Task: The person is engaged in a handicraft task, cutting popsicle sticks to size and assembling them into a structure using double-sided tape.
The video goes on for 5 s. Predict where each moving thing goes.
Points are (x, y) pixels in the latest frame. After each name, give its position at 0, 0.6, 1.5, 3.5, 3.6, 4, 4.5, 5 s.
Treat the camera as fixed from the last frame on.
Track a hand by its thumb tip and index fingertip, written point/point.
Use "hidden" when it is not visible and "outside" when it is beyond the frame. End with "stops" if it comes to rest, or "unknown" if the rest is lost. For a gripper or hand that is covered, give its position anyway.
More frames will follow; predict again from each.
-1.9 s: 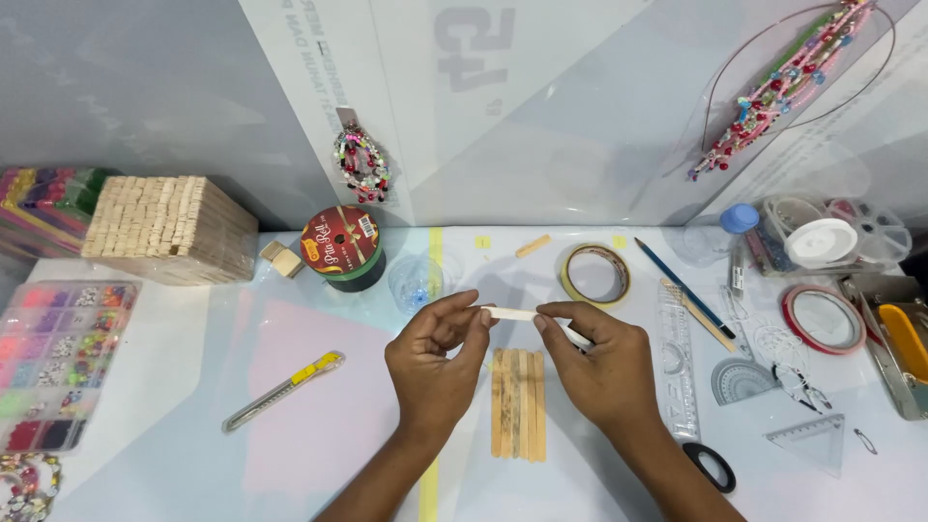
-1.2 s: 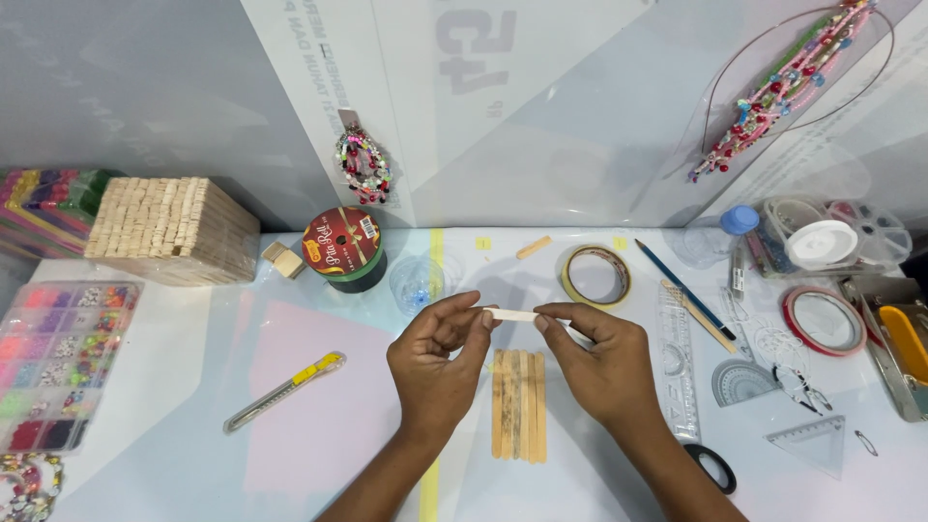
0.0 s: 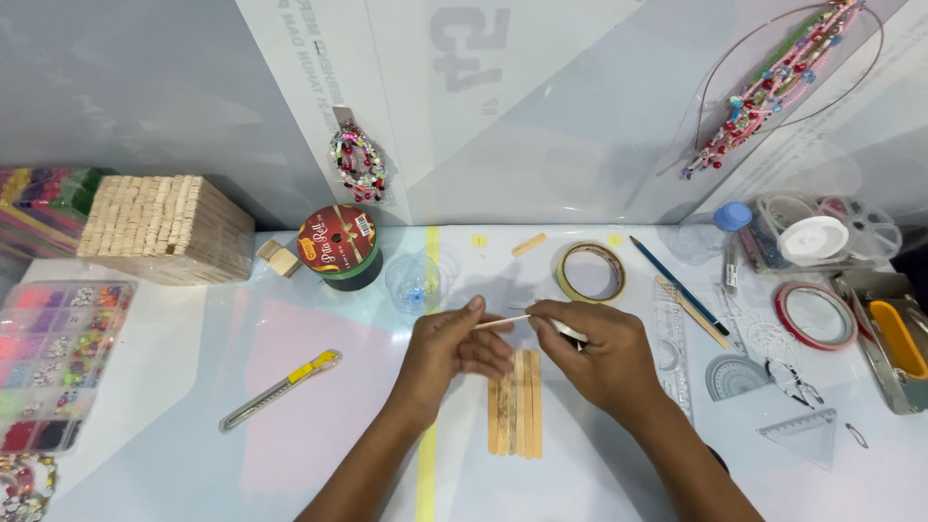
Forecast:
short popsicle stick piece: (502, 322) (495, 343) (509, 342) (520, 352) (520, 353) (527, 358) stops
white double-sided tape roll: (571, 332) (527, 334) (529, 337) (548, 345) (548, 345) (567, 350) stops
black-handled scissors: (718, 461) (718, 461) (718, 461) (582, 465) (580, 462) (573, 445) (564, 425) (564, 424)
left hand: (479, 299)/(511, 326) (500, 329)/(503, 354) (504, 332)/(500, 364) (505, 355)/(506, 387) (504, 355)/(501, 387) (512, 362)/(517, 390) stops
right hand: (536, 319)/(526, 311) (537, 353)/(520, 314) (526, 352)/(531, 317) outside/(562, 490) (615, 510)/(560, 481) (593, 487)/(543, 447) (585, 463)/(534, 428) (581, 461)/(533, 427)

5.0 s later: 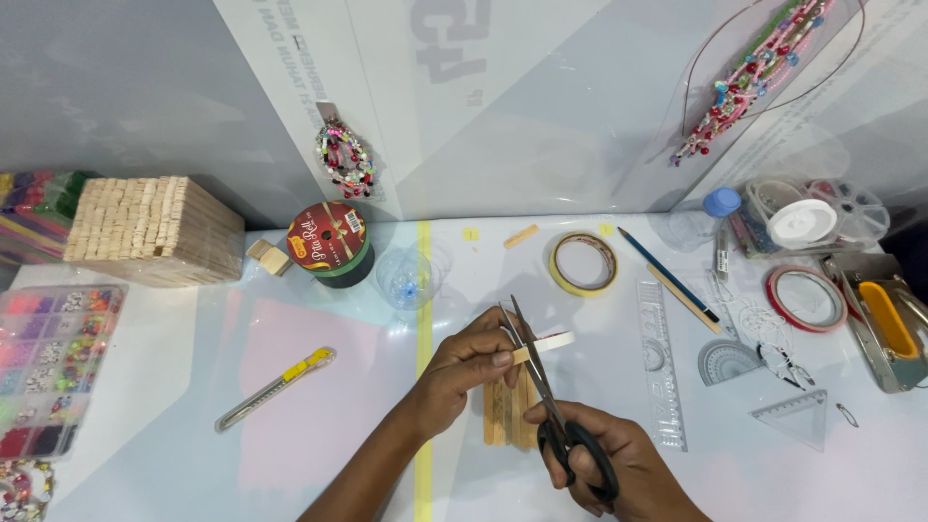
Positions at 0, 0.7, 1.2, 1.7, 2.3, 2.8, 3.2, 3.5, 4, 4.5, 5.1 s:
short popsicle stick piece: (521, 354) (518, 354) (506, 344) (463, 327) (467, 333) (496, 312) (514, 336) (521, 329) (523, 335) (500, 327) (502, 323)
white double-sided tape roll: (554, 342) (549, 344) (526, 346) (424, 371) (485, 360) (565, 350) stops
black-handled scissors: (552, 409) (551, 412) (627, 381) (688, 397) (653, 405) stops
left hand: (510, 355)/(509, 385) (507, 356)/(506, 384) (494, 344)/(492, 375) (466, 314)/(461, 348) (470, 318)/(473, 348) (496, 321)/(506, 312) (522, 342)/(518, 327) (515, 334)/(510, 331) (509, 328)/(494, 337) (507, 324)/(526, 332) (496, 318)/(512, 336)
right hand: (575, 446)/(529, 415) (569, 451)/(527, 415) (653, 434)/(596, 367) (676, 419)/(706, 407) (556, 345)/(543, 330) (618, 322)/(632, 305) (528, 338)/(520, 325) (542, 327)/(537, 325) (545, 337)/(542, 341) (517, 343)/(519, 334) (525, 338)/(523, 349)

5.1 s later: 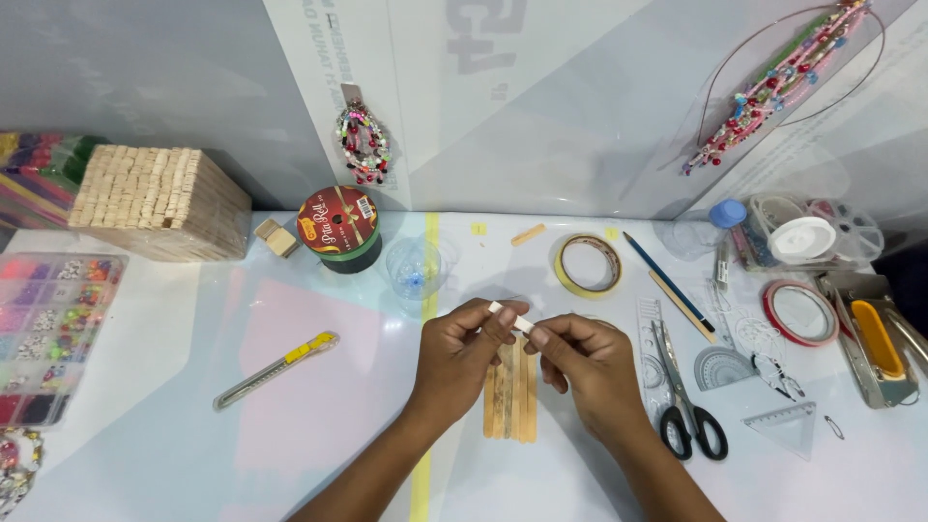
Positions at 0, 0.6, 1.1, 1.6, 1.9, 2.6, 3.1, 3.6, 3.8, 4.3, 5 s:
short popsicle stick piece: (513, 318) (509, 324) (515, 329) (511, 325) (503, 336) (514, 331) (540, 335) (538, 337) (539, 337) (539, 338) (502, 307)
left hand: (510, 311)/(522, 330) (497, 304)/(516, 321) (515, 317)/(520, 341) (523, 326)/(511, 343) (477, 295)/(496, 331) (509, 324)/(529, 321) (531, 346)/(545, 318) (525, 343)/(544, 320) (529, 345)/(546, 320) (530, 344)/(548, 321) (501, 311)/(514, 307)
right hand: (535, 333)/(531, 344) (525, 341)/(522, 348) (519, 341)/(526, 361) (521, 349)/(517, 347) (516, 360)/(508, 351) (529, 358)/(520, 339) (546, 341)/(547, 322) (544, 342)/(544, 330) (547, 340)/(543, 330) (546, 340)/(542, 329) (721, 321)/(709, 306)

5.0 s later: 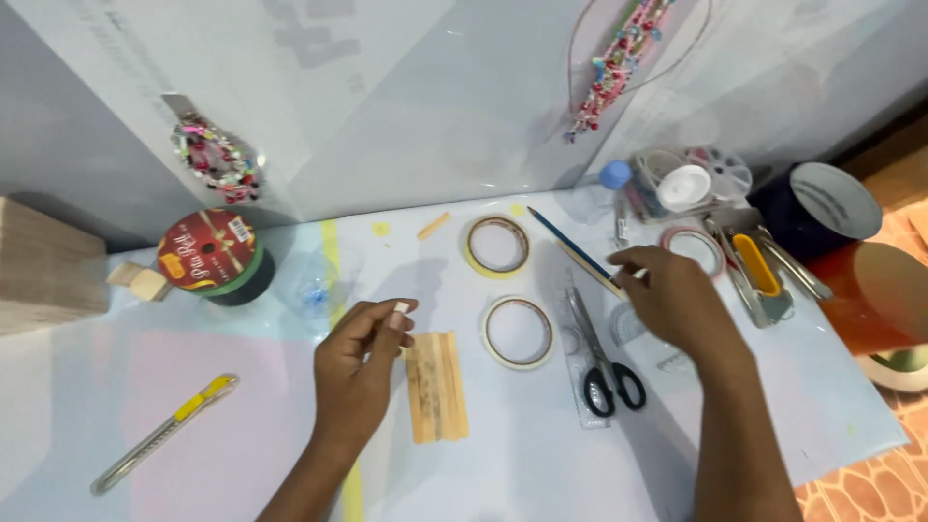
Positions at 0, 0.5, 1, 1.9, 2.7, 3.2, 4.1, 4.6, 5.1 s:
short popsicle stick piece: (399, 310) (470, 305) (574, 312) (409, 308) (412, 324) (425, 352) (436, 348) stops
yellow and clear utility knife: (165, 432) (165, 432) (331, 312) (485, 295) (458, 330) (463, 339) (458, 344) stops
left hand: (397, 316)/(413, 307) (472, 314)/(479, 300) (575, 319)/(576, 313) (405, 313)/(421, 302) (414, 330)/(425, 317) (424, 338)/(438, 325) (436, 345)/(450, 330) stops
right hand: (618, 278)/(607, 264) (581, 303)/(567, 289) (361, 323)/(345, 308) (502, 312)/(486, 301) (468, 335)/(447, 312) (467, 349)/(455, 330) (462, 350)/(455, 341) stops

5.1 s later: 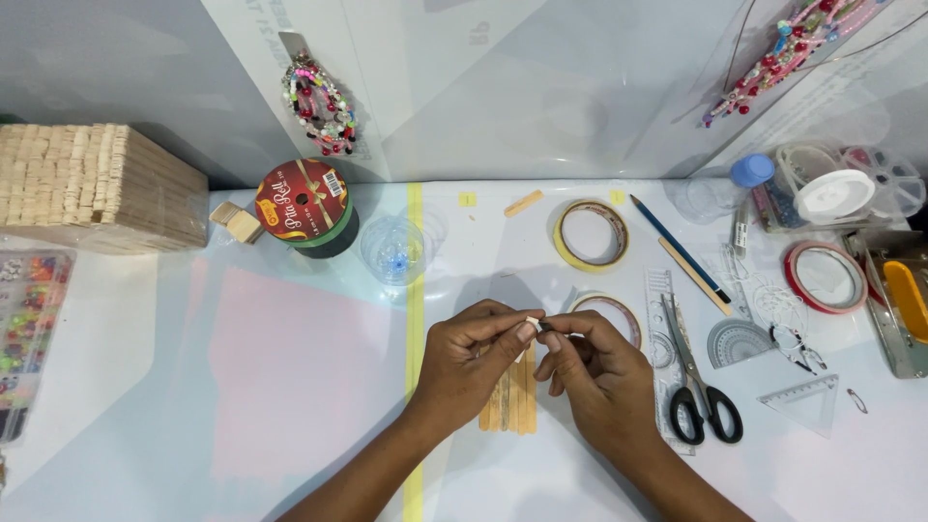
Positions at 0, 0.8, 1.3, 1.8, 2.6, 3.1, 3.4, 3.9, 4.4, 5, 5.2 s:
short popsicle stick piece: (526, 334) (527, 337) (527, 337) (529, 337) (534, 333) (550, 336) (550, 343) (546, 337) (536, 333) (513, 310) (507, 316)
yellow and clear utility knife: (547, 331) (545, 333) hidden hidden (595, 371) (604, 370) (604, 369) (583, 369) (558, 338) (555, 331) (571, 401)
left hand: (531, 330)/(544, 321) (530, 334)/(544, 317) (531, 332)/(544, 317) (533, 332)/(544, 314) (535, 333)/(547, 309) (544, 347)/(557, 317) (547, 354)/(562, 328) (541, 345)/(559, 326) (532, 337)/(544, 339) (512, 313)/(525, 308) (508, 307)/(504, 309)
right hand: (551, 341)/(545, 329) (548, 348)/(545, 327) (545, 348)/(545, 329) (544, 343)/(547, 324) (550, 338)/(552, 325) (557, 332)/(558, 338) (561, 339)/(561, 345) (553, 338)/(560, 339) (562, 347)/(558, 331) (557, 343)/(548, 331) (551, 344)/(544, 339)

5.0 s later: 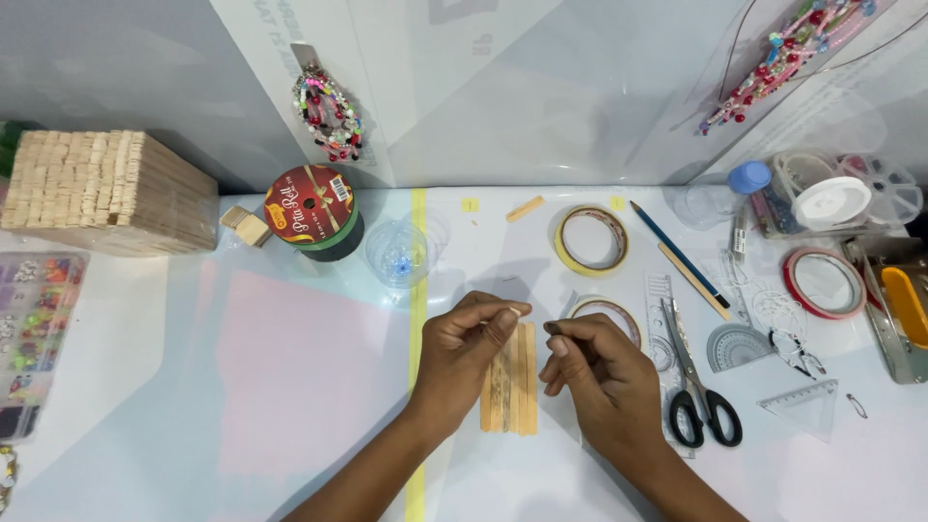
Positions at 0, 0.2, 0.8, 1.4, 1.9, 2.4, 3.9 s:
short popsicle stick piece: (515, 312) (509, 317) (533, 320) (515, 317) (537, 330) stops
yellow and clear utility knife: (555, 332) (571, 401) (597, 410) (604, 404) (556, 335) (549, 331) (594, 378)
left hand: (513, 314)/(527, 310) (510, 308)/(506, 310) (513, 314)/(523, 299) (514, 313)/(528, 319) (539, 338)/(544, 325) stops
right hand: (558, 344)/(549, 332) (551, 345)/(545, 340) (563, 326)/(562, 336) (585, 336)/(553, 305) (561, 346)/(549, 327) (550, 341)/(539, 323) (549, 339)/(546, 315)

